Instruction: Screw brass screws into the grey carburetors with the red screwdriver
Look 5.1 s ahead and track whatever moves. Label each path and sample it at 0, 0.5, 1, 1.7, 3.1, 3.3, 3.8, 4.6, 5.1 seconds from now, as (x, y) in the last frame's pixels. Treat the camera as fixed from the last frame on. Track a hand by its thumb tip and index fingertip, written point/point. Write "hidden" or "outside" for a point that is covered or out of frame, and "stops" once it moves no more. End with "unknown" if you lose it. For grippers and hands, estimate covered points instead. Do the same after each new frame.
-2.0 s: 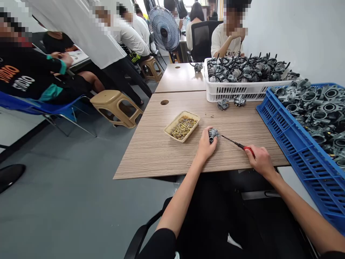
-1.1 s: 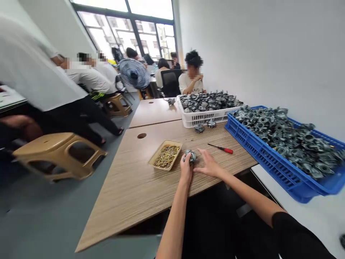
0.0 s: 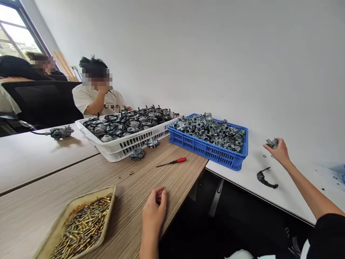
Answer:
grey carburetor: (272, 144) (295, 171) (294, 173) (294, 173) hidden hidden hidden hidden hidden
grey carburetor: hidden hidden hidden hidden (154, 188) (153, 190) (156, 190) (153, 190) (163, 185)
left hand: (166, 190)/(165, 190) (167, 191)/(166, 191) (166, 189)/(166, 190) (164, 189)/(165, 191) (158, 184)/(154, 183) (164, 185)/(151, 182) (167, 187)/(153, 182) (160, 189)/(146, 185) (159, 193)/(161, 179)
right hand: (263, 145)/(273, 139) (286, 165)/(299, 166) (272, 151)/(278, 148) (221, 141)/(225, 146) (158, 183)/(168, 186) (160, 183)/(164, 184) (170, 174)/(171, 176) (173, 175)/(174, 179) (174, 175)/(174, 179)

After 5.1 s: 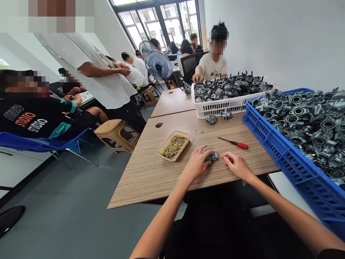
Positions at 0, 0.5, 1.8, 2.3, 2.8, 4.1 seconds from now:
grey carburetor: (212, 157) hidden (204, 158) (207, 153) stops
left hand: (207, 161)/(213, 151) (217, 155)/(217, 151) (203, 145)/(207, 151) (209, 140)/(211, 146) (204, 134)/(205, 139) (177, 144)/(179, 146)

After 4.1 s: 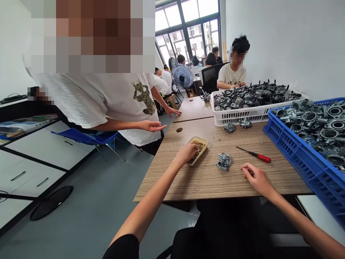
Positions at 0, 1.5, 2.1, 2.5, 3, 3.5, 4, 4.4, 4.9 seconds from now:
left hand: (196, 150)/(198, 152) (226, 162)/(224, 165) (220, 166)/(220, 166) (221, 167)/(221, 167) (220, 165)/(221, 164) (219, 165)/(222, 165) (220, 163)/(221, 163) stops

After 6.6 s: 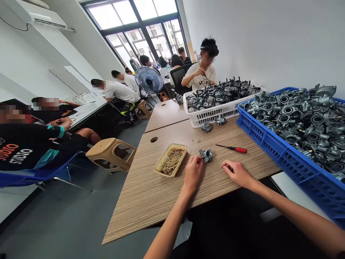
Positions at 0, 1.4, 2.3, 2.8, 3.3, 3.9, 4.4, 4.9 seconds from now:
red-handled screwdriver: (232, 148) (232, 148) (233, 148) (231, 155) (229, 157) (229, 158) (228, 160) (227, 161)
left hand: (201, 160)/(203, 160) (202, 159)/(203, 148) (210, 159)/(203, 150) (206, 158)/(201, 148) stops
right hand: (223, 166)/(223, 171) (223, 166)/(223, 171) (238, 151)/(238, 151) (234, 152)/(237, 158) (232, 154)/(237, 160) (235, 159)/(234, 158) (234, 164)/(232, 161) (234, 165)/(231, 161)

